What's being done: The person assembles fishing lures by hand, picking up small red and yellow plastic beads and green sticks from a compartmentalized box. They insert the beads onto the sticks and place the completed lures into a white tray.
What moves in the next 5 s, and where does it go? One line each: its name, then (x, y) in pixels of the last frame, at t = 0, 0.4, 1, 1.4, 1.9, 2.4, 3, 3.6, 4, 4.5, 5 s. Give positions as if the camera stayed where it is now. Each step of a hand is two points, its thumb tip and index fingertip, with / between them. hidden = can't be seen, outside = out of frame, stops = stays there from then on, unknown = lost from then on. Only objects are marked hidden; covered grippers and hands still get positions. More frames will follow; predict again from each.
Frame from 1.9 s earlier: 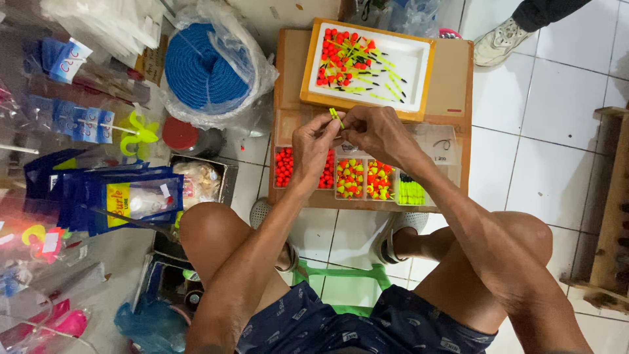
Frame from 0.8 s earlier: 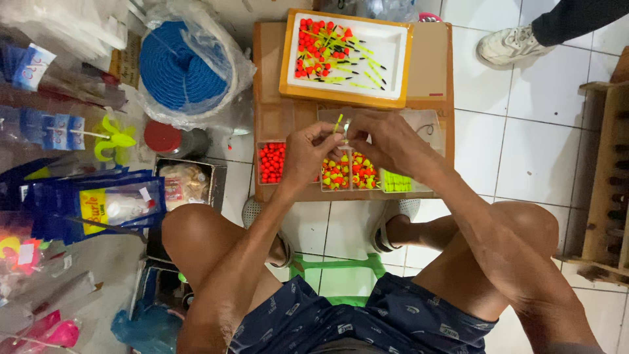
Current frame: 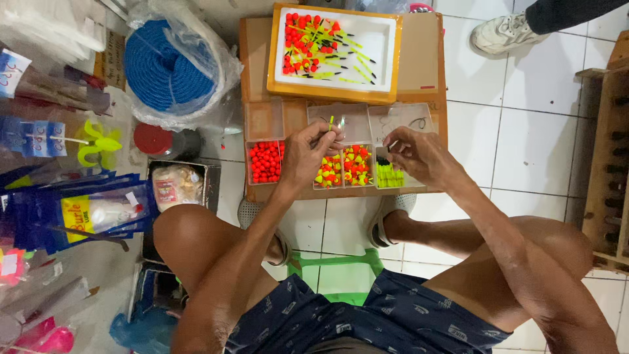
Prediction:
yellow-green sticks with black tips: (330, 125) (340, 129) (347, 136) hidden hidden hidden hidden hidden hidden hidden hidden
left hand: (333, 132)/(340, 130) (341, 140)/(348, 136) (349, 148)/(350, 145) (364, 166)/(366, 162) (350, 147)/(351, 135) (344, 143)/(348, 135) (345, 145)/(351, 139) (344, 146)/(351, 141) (346, 147)/(350, 145) (341, 147)/(348, 145) (339, 145)/(346, 143)
right hand: (391, 158)/(386, 147) (386, 166)/(384, 159) (385, 159)/(382, 155) (365, 158)/(357, 148) (383, 153)/(365, 141) (396, 168)/(383, 152) (385, 169)/(377, 159) (386, 160)/(383, 159) (369, 84)/(372, 67) (365, 75)/(365, 69) (368, 64)/(368, 65)

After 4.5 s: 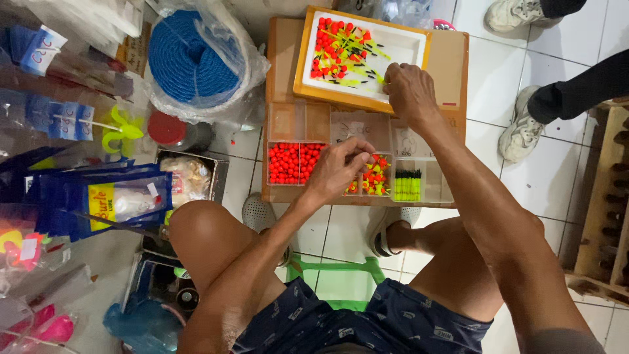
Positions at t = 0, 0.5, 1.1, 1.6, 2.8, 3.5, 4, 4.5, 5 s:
yellow-green sticks with black tips: hidden hidden (356, 122) (367, 132) (377, 152) (372, 147) (375, 153) hidden hidden
left hand: (366, 156)/(372, 155) (362, 153)/(370, 152) (358, 141)/(355, 123) (365, 148)/(365, 124) (375, 162)/(378, 147) (371, 158)/(373, 142) (375, 164)/(379, 146) (381, 178)/(384, 149) (368, 148)/(372, 133)
right hand: (389, 86)/(390, 80) (394, 75)/(393, 76) (355, 130)/(357, 129) (371, 138)/(369, 136) (385, 152)/(390, 130) (409, 176)/(407, 171) (406, 179)/(402, 171) (395, 172)/(390, 175) (422, 173)/(411, 149)

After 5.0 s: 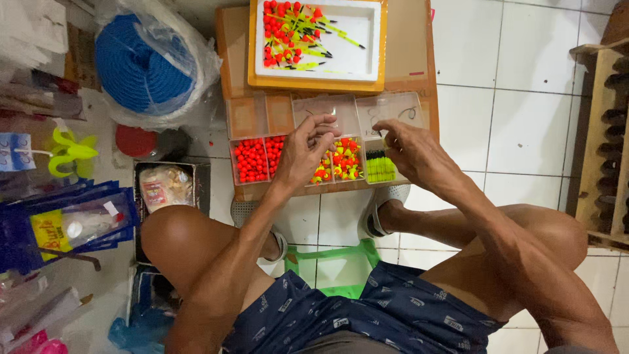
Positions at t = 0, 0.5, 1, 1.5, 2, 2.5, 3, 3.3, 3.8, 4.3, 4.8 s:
left hand: (331, 134)/(334, 117) (332, 138)/(337, 123) (333, 139)/(339, 125) (328, 142)/(335, 132) (329, 143)/(336, 132) (327, 142)/(333, 133) (327, 142)/(334, 133) (326, 141)/(332, 132) (305, 125)/(304, 104) (320, 142)/(331, 125) (326, 132)/(329, 125)
right hand: (391, 151)/(376, 128) (386, 155)/(384, 158) (377, 114)/(376, 109) (326, 64)/(331, 44) (325, 60)/(329, 58) (339, 54)/(340, 57) (342, 51)/(336, 55) (343, 54)/(344, 60) (354, 54)/(340, 58) (333, 135)/(326, 134) (332, 123)/(331, 118)

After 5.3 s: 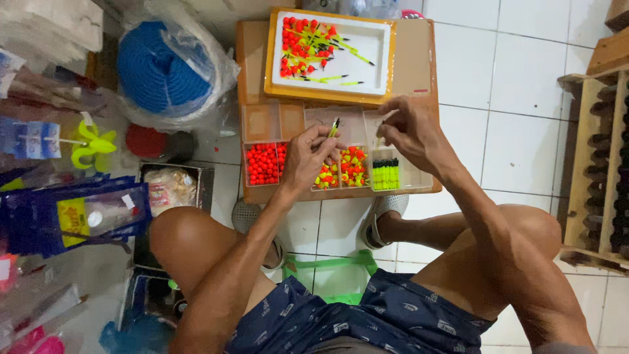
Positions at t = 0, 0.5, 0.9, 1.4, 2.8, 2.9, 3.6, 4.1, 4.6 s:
yellow-green sticks with black tips: (334, 128) (344, 137) (347, 137) (350, 139) (353, 144) (354, 144) (367, 158) (393, 161) hidden
left hand: (334, 139)/(339, 134) (344, 146)/(349, 142) (347, 146)/(354, 143) (348, 149)/(357, 144) (354, 154)/(357, 147) (354, 155)/(358, 148) (369, 168)/(370, 168) (356, 152)/(359, 146) (356, 156)/(362, 153)
right hand: (381, 129)/(379, 115) (394, 163)/(389, 159) (394, 163)/(395, 164) (396, 165)/(394, 164) (394, 169)/(397, 165) (395, 168)/(397, 165) (375, 155)/(374, 146) (397, 149)/(396, 140) (395, 169)/(392, 163)

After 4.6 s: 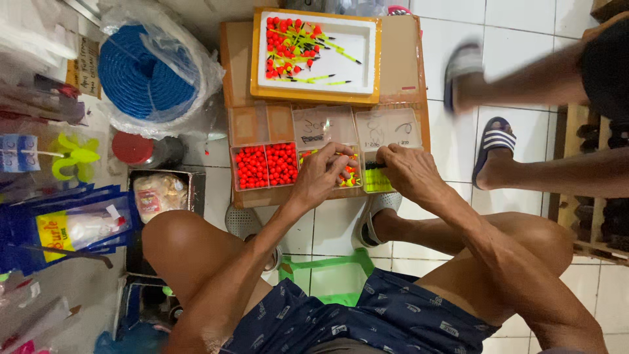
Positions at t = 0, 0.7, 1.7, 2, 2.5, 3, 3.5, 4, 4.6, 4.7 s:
left hand: (346, 157)/(351, 154) (339, 158)/(346, 154) (339, 161)/(348, 157) (331, 153)/(340, 149) (300, 149)/(307, 124) (313, 140)/(316, 125) (307, 135)/(309, 129) (314, 138)/(315, 135) (315, 143)/(322, 147) (316, 142)/(322, 146)
right hand: (386, 169)/(383, 163) (337, 76)/(336, 70) (338, 73)/(338, 71) (346, 63)/(346, 61) (323, 136)/(313, 139) (308, 130)/(308, 131) (296, 124)/(299, 115) (296, 121)/(296, 112) (359, 62)/(364, 57) (361, 65)/(363, 61)

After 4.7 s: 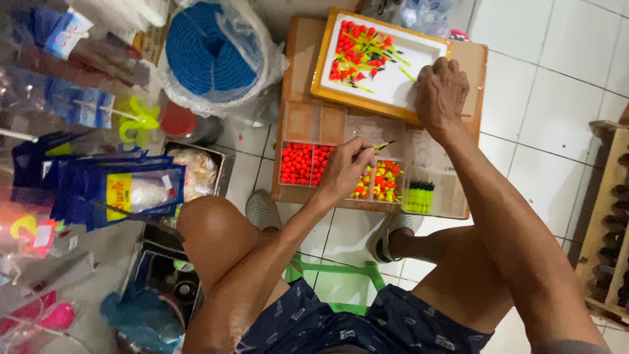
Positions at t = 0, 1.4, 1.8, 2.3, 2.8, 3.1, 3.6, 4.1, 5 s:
yellow-green sticks with black tips: (382, 146) (377, 133) (377, 133) (380, 136) (391, 145) (394, 148) (399, 155) (399, 160) (413, 173)
yellow-green stick with black tip: hidden (382, 151) (395, 147) (434, 170) hidden hidden hidden hidden hidden
left hand: (371, 152)/(375, 157) (371, 143)/(376, 140) (372, 142)/(377, 139) (373, 145)/(377, 143) (385, 155)/(387, 153) (390, 160)/(392, 156) (399, 169)/(399, 164) (393, 169)/(397, 169) (407, 185)/(411, 181)
right hand: (425, 83)/(428, 80) (392, 150)/(395, 137) (406, 145)/(410, 135) (448, 161)/(442, 159) (432, 193)/(431, 189) (428, 180)/(428, 172) (412, 166)/(410, 161) (439, 189)/(438, 184) (422, 172)/(421, 161)

